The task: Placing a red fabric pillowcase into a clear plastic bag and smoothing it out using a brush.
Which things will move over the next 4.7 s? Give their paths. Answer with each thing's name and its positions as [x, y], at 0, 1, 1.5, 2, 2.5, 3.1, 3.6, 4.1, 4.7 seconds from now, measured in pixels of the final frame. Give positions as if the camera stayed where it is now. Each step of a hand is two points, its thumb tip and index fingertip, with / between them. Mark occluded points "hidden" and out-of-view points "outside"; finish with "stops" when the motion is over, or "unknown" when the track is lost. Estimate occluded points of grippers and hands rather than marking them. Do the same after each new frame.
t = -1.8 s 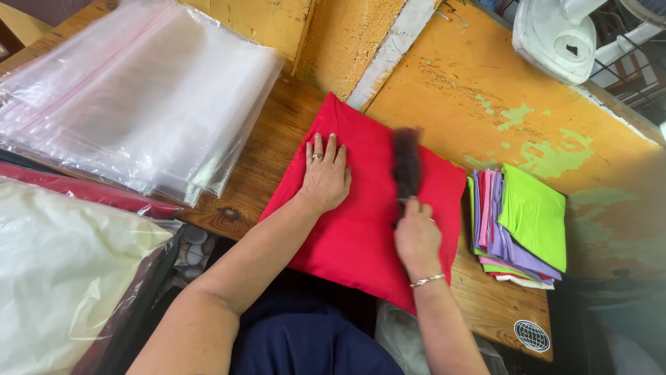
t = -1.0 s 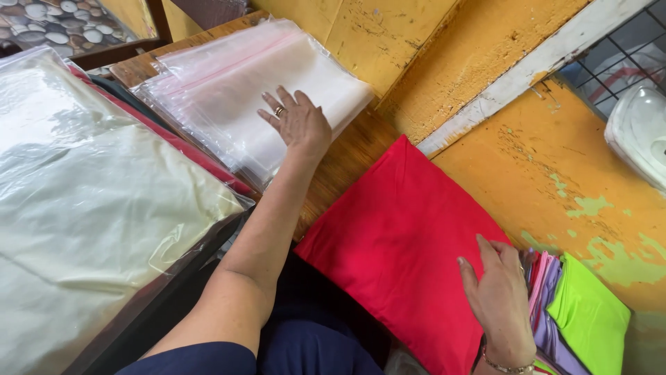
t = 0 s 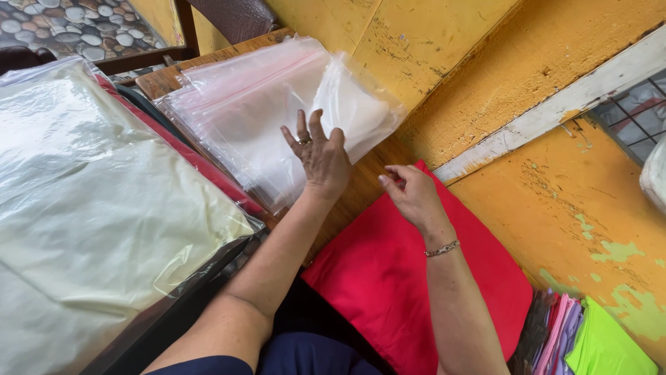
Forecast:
red fabric pillowcase: [414, 276] [414, 276] [414, 276] [414, 276] [414, 276] [414, 276] [425, 281] [486, 292] [537, 301]
clear plastic zip bag: [323, 125] [379, 169] [396, 198] [401, 210] [393, 208] [404, 204] [401, 199] [394, 203] [394, 205]
left hand: [340, 143]/[338, 142] [392, 178]/[369, 152] [419, 240]/[422, 238] [429, 286]/[434, 266] [427, 225]/[422, 219] [413, 220]/[425, 222] [416, 241]/[411, 222] [424, 275]/[416, 239] [417, 242]/[433, 218]
right hand: [382, 178]/[384, 167] [411, 183]/[409, 180] [455, 201]/[455, 200] [452, 234]/[453, 240] [434, 236]/[439, 245] [487, 224]/[486, 228] [453, 230]/[473, 222] [513, 252]/[536, 268] [548, 311]/[584, 272]

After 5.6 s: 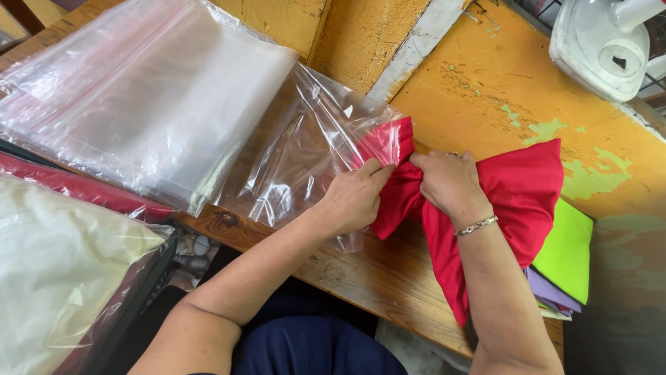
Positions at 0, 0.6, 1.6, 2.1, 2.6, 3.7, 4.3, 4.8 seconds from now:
red fabric pillowcase: [458, 203] [432, 213] [401, 206] [400, 201] [418, 236] [388, 221] [367, 218] [364, 214]
clear plastic zip bag: [312, 156] [317, 155] [301, 161] [316, 159] [336, 172] [304, 151] [293, 147] [269, 141]
left hand: [376, 195]/[390, 173] [379, 205]/[397, 173] [367, 157]/[359, 133] [423, 215]/[422, 205] [466, 232]/[474, 184] [401, 175]/[390, 170] [397, 170]/[401, 176] [367, 166]/[364, 157]
right hand: [434, 179]/[411, 167] [395, 193]/[397, 194] [368, 205]/[358, 201] [392, 190]/[389, 191] [440, 237]/[438, 237] [387, 300]/[439, 232] [430, 265]/[411, 235] [420, 249]/[409, 237]

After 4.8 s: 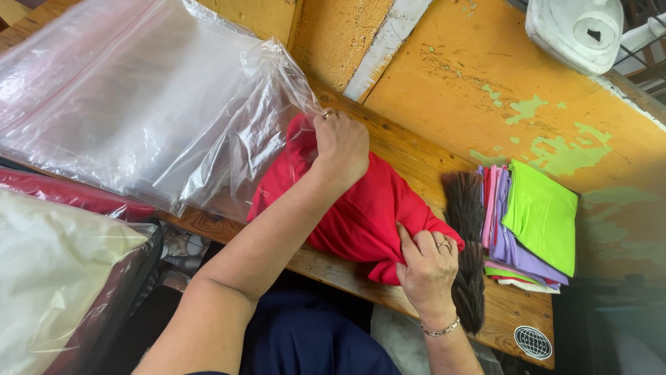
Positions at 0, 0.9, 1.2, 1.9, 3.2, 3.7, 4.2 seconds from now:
red fabric pillowcase: [354, 203] [351, 204] [355, 189] [426, 189] [373, 163] [360, 153] [368, 197]
clear plastic zip bag: [255, 135] [305, 131] [345, 136] [418, 137] [352, 137] [344, 131] [353, 181]
left hand: [356, 156]/[353, 147] [399, 187]/[399, 194] [429, 218]/[428, 220] [364, 167]/[362, 155] [418, 195]/[414, 148] [441, 221]/[437, 177] [442, 224]/[442, 184]
right hand: [412, 234]/[400, 223] [421, 261]/[413, 222] [396, 240]/[436, 203] [473, 223]/[475, 199] [413, 229]/[442, 195] [423, 221]/[430, 200] [447, 260]/[458, 224]

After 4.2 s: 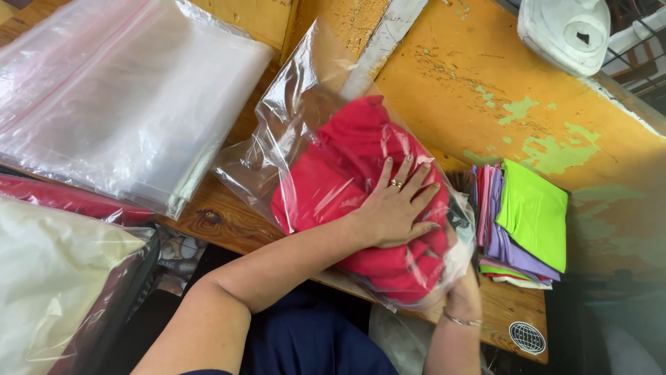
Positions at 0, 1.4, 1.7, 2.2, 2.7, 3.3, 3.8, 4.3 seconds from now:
red fabric pillowcase: [364, 198] [354, 153] [351, 160] [342, 162] [346, 171] [330, 184] [333, 177] [327, 186]
clear plastic zip bag: [349, 182] [366, 189] [363, 191] [357, 187] [351, 187] [341, 189] [340, 183] [341, 188]
left hand: [437, 225]/[436, 185] [407, 194]/[400, 155] [401, 190]/[393, 147] [413, 200]/[401, 163] [387, 177]/[370, 142] [378, 216]/[362, 173] [363, 144]/[343, 114] [358, 179]/[341, 145]
right hand: [443, 259]/[453, 224] [374, 227]/[422, 191] [374, 253]/[388, 218] [340, 259]/[341, 230] [382, 238]/[397, 197] [413, 227]/[420, 197] [403, 235]/[415, 202] [395, 225]/[405, 190]

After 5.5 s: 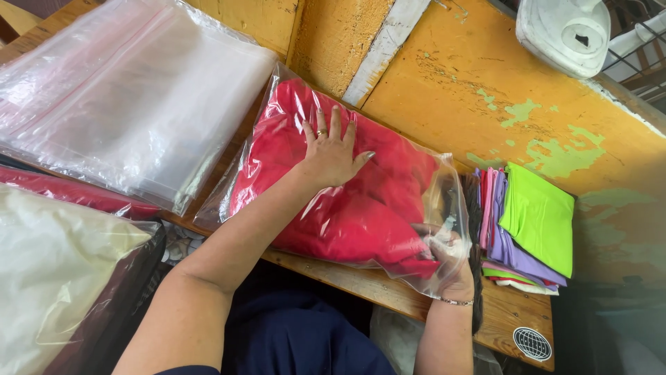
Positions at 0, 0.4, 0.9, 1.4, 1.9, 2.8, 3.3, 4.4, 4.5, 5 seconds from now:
red fabric pillowcase: [335, 182] [325, 174] [328, 175] [333, 176] [328, 180] [319, 184] [327, 188] [332, 184] [331, 180] [335, 176]
left hand: [371, 153]/[350, 125] [405, 182]/[386, 153] [395, 174]/[380, 153] [395, 173]/[379, 149] [405, 209]/[388, 168] [413, 263]/[421, 202] [409, 264]/[416, 206] [378, 169]/[362, 133] [372, 164]/[356, 131] [371, 157]/[353, 126]
right hand: [418, 243]/[403, 224] [409, 251]/[400, 233] [401, 265]/[406, 230] [420, 278]/[421, 258] [405, 260]/[401, 243] [427, 169]/[433, 156] [445, 164]/[446, 158] [382, 216]/[405, 194] [381, 209]/[404, 186] [381, 197]/[404, 175]

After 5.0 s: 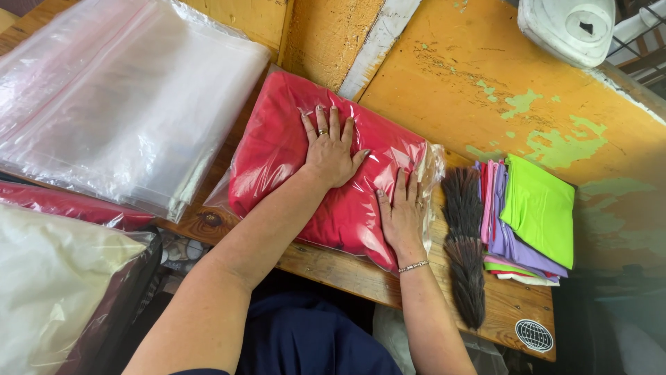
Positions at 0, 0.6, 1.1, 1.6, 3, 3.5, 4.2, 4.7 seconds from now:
left hand: [368, 152]/[348, 120] [363, 158]/[345, 125] [363, 157]/[344, 125] [363, 154]/[345, 122] [363, 154]/[346, 123] [364, 148]/[347, 117] [364, 152]/[349, 120] [374, 163]/[356, 133]
right hand: [379, 192]/[401, 169] [376, 196]/[398, 173] [387, 165]/[411, 137] [375, 150]/[396, 135] [372, 152]/[394, 139] [373, 146]/[395, 133] [373, 150]/[395, 137] [378, 162]/[410, 139]

